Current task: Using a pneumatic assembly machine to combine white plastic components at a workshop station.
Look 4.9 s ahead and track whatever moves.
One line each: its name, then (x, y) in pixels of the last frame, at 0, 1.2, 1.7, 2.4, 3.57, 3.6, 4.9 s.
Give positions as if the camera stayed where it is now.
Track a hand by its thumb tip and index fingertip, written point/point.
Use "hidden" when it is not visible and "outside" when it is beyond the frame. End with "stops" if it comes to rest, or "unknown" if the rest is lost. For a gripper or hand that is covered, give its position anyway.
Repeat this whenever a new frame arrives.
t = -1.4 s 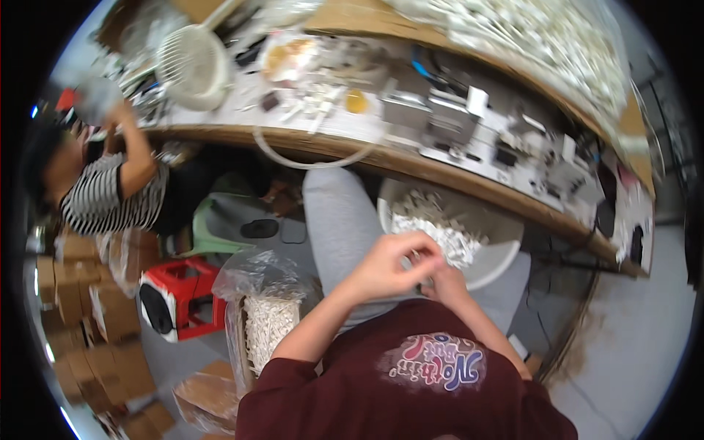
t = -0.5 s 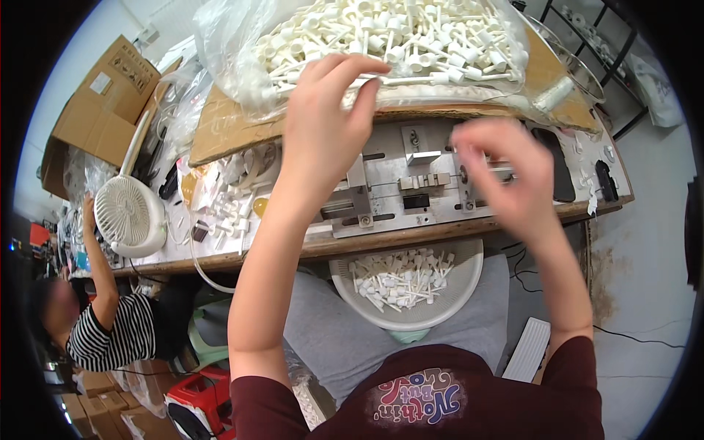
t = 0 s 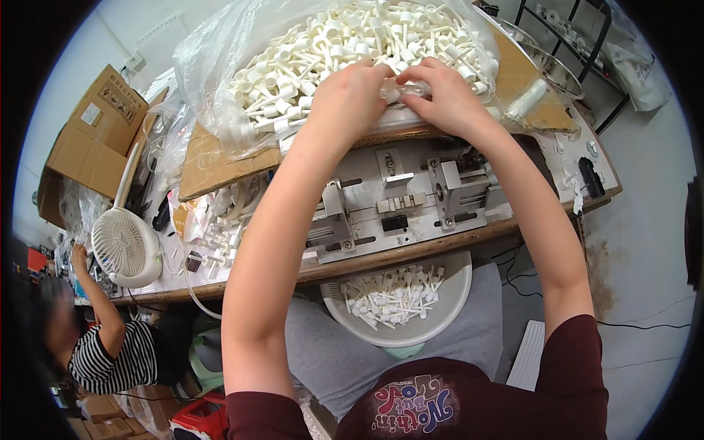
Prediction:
white plastic applicator cap: hidden (436, 168) (409, 225) (390, 202) hidden hidden hidden
white plastic applicator cap: hidden (460, 164) (435, 226) (446, 225) (388, 199) (388, 199) hidden
left hand: (382, 100)/(388, 77) (402, 250)/(401, 229) (421, 253)/(413, 226) (398, 249)/(401, 229) (382, 98)/(375, 82) (381, 105)/(374, 88) (399, 252)/(400, 229)
right hand: (402, 95)/(400, 82) (453, 192)/(456, 169) (430, 251)/(434, 225) (434, 262)/(442, 231) (407, 254)/(400, 237) (407, 252)/(399, 236) (394, 54)/(395, 51)

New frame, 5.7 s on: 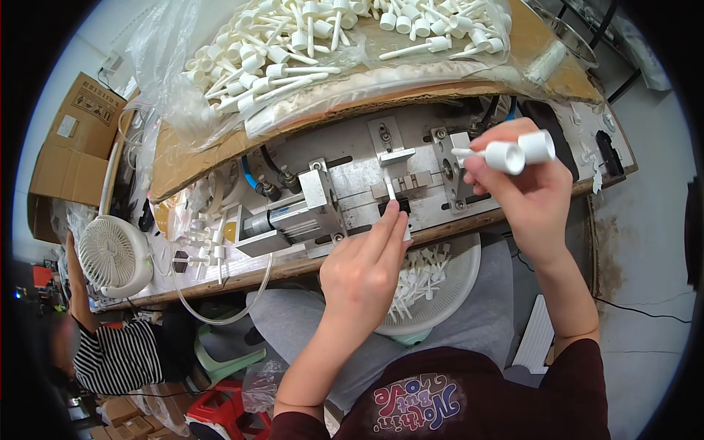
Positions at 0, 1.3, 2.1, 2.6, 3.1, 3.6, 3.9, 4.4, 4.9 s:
white plastic applicator cap: (493, 156) (389, 181) hidden hidden hidden hidden hidden hidden hidden
white plastic applicator cap: (530, 147) (473, 191) (386, 178) hidden hidden hidden hidden hidden hidden
white plastic applicator cap: hidden hidden (262, 87) (294, 196) (376, 226) (389, 182) (389, 175) (396, 218) hidden
white plastic applicator cap: hidden hidden hidden hidden hidden hidden (347, 16) (452, 159) (388, 177)
left hand: (400, 241)/(403, 216) (401, 237)/(402, 209) (261, 94)/(258, 86) (324, 242)/(303, 206) (391, 265)/(386, 238) (404, 241)/(402, 219) (405, 239)/(404, 215) (328, 69)/(296, 56) (324, 45)/(298, 34)
right hand: (471, 162)/(474, 141) (460, 235)/(466, 180) (408, 241)/(407, 225) (230, 86)/(236, 30) (294, 48)/(263, 19) (347, 33)/(329, 23) (382, 9)/outside (456, 200)/(454, 166) (413, 244)/(409, 230)

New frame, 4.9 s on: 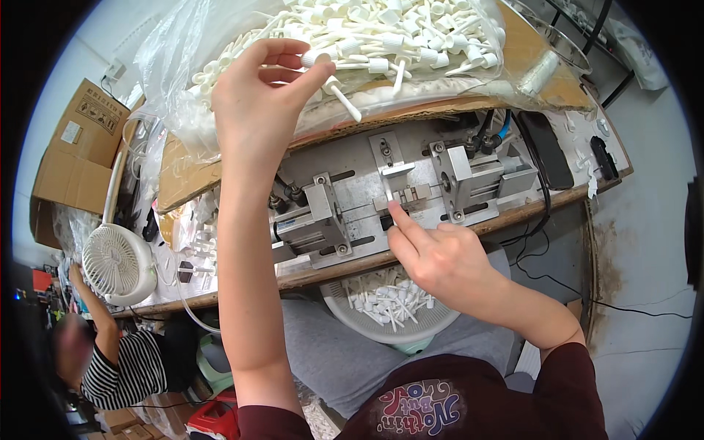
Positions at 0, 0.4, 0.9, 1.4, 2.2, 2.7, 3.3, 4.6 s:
white plastic applicator cap: (388, 190) (392, 206) hidden hidden hidden hidden hidden hidden
white plastic applicator cap: (313, 60) (349, 171) (390, 194) (399, 214) hidden hidden hidden hidden
white plastic applicator cap: hidden hidden hidden (415, 70) (390, 192) (393, 222) hidden hidden
white plastic applicator cap: hidden hidden hidden hidden hidden (337, 160) (388, 188) hidden
white plastic applicator cap: hidden hidden hidden hidden hidden hidden (367, 25) (391, 195)
left hand: (327, 65)/(302, 53) (349, 215)/(353, 175) (397, 251)/(402, 228) (387, 203)/(384, 171) (344, 65)/(343, 56) (365, 193)/(344, 161) (401, 250)/(403, 226) (405, 249)/(401, 224)
right hand: (413, 254)/(409, 240) (413, 209)/(407, 187) (417, 66)/(411, 43) (423, 87)/(420, 65) (418, 252)/(414, 239) (385, 119)/(387, 94) (378, 39)/(397, 32) (461, 209)/(446, 181)

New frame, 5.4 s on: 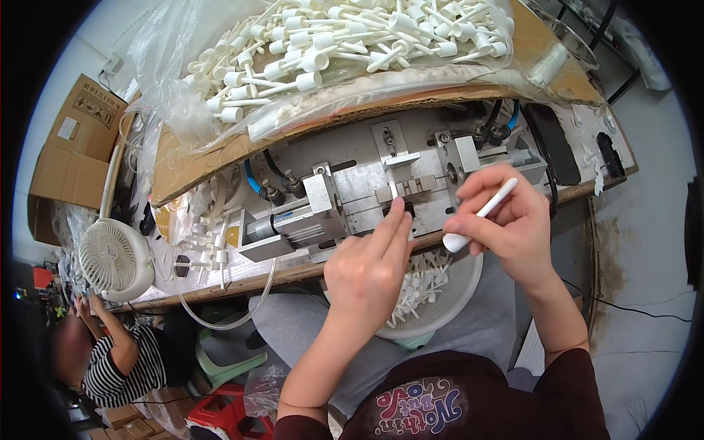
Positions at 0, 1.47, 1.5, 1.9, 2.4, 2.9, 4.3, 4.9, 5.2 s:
white plastic applicator cap: hidden (392, 179) (392, 178) (406, 223) hidden hidden hidden hidden hidden
white plastic applicator cap: hidden (364, 26) (364, 22) (404, 49) (399, 203) hidden hidden hidden hidden
white plastic applicator cap: hidden hidden hidden hidden (488, 150) (467, 218) (396, 254) hidden hidden
white plastic applicator cap: hidden hidden hidden hidden (437, 144) (471, 179) (397, 194) (400, 208) hidden
white plastic applicator cap: hidden hidden hidden hidden hidden hidden hidden (272, 44) (327, 214)
left hand: (409, 244)/(407, 219) (410, 242)/(407, 220) (410, 242)/(407, 220) (427, 248)/(396, 192) (411, 257)/(413, 231) (411, 247)/(409, 217) (268, 63)/(260, 45) (272, 36)/(284, 27) (384, 155)/(401, 183)
right hand: (452, 214)/(463, 199) outside outside outside/(405, 1) (465, 156)/(455, 134) (471, 223)/(470, 204) (424, 248)/(419, 234) (408, 238)/(411, 219) (396, 247)/(397, 215)

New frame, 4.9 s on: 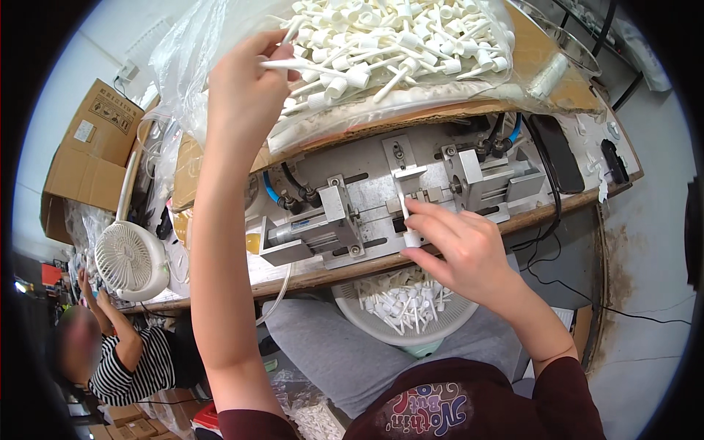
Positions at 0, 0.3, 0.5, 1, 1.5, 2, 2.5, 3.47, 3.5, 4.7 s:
white plastic applicator cap: hidden (394, 182) (410, 223) (399, 192) (408, 240) hidden hidden hidden hidden hidden
white plastic applicator cap: (286, 64) (339, 223) (336, 271) (338, 218) (363, 238) (401, 198) (408, 232) hidden hidden hidden
white plastic applicator cap: hidden hidden hidden hidden hidden (367, 116) (433, 211) hidden hidden hidden
left hand: (287, 57)/(297, 47) (389, 170)/(405, 195) (374, 217)/(388, 208) (366, 249)/(343, 193) (383, 273)/(367, 241) (414, 251)/(415, 227) (325, 138)/(308, 114) (398, 256)/(405, 231) (400, 258)/(407, 234) (413, 258)/(412, 236)
right hand: (414, 247)/(417, 229) (402, 254)/(401, 224) (422, 265)/(417, 242) (423, 253)/(417, 237) (357, 84)/(357, 67) (366, 127)/(360, 109) (442, 250)/(441, 226) (407, 69)/(404, 58) (403, 68)/(401, 57) (470, 189)/(462, 172)

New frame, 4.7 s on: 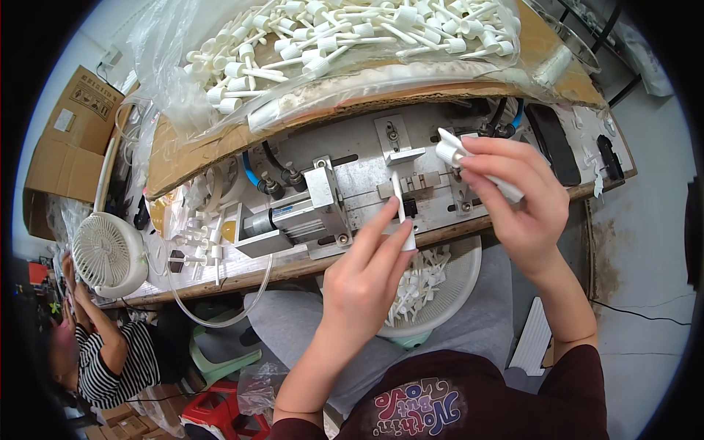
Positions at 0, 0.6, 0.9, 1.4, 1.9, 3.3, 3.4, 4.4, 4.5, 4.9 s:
white plastic applicator cap: (484, 173) (464, 209) (406, 213) (395, 183) (400, 266) hidden hidden hidden hidden hidden
white plastic applicator cap: (456, 157) (476, 213) (484, 173) (477, 202) (395, 186) hidden hidden hidden hidden hidden
white plastic applicator cap: hidden hidden hidden hidden hidden hidden hidden (397, 220) (395, 216) (394, 182)
white plastic applicator cap: hidden hidden hidden hidden hidden hidden hidden (465, 198) (473, 201) (474, 214)
white plastic applicator cap: hidden hidden hidden hidden hidden hidden hidden (478, 188) (488, 201) (497, 239)
left hand: (407, 248)/(407, 224) (435, 272)/(444, 248) (410, 259)/(416, 233) (407, 242)/(409, 217) (329, 58)/(328, 43) (407, 250)/(412, 223) (405, 242)/(409, 216) (405, 262)/(400, 231) (405, 256)/(403, 230) (406, 244)/(405, 215)
right hand: (474, 175)/(467, 156) (451, 221)/(454, 170) (475, 191)/(469, 150) (478, 239)/(478, 194) (426, 249)/(421, 234) (311, 58)/(306, 42) (309, 45)/(312, 26) (455, 213)/(450, 176) (463, 212)/(462, 176) (471, 225)/(474, 208)

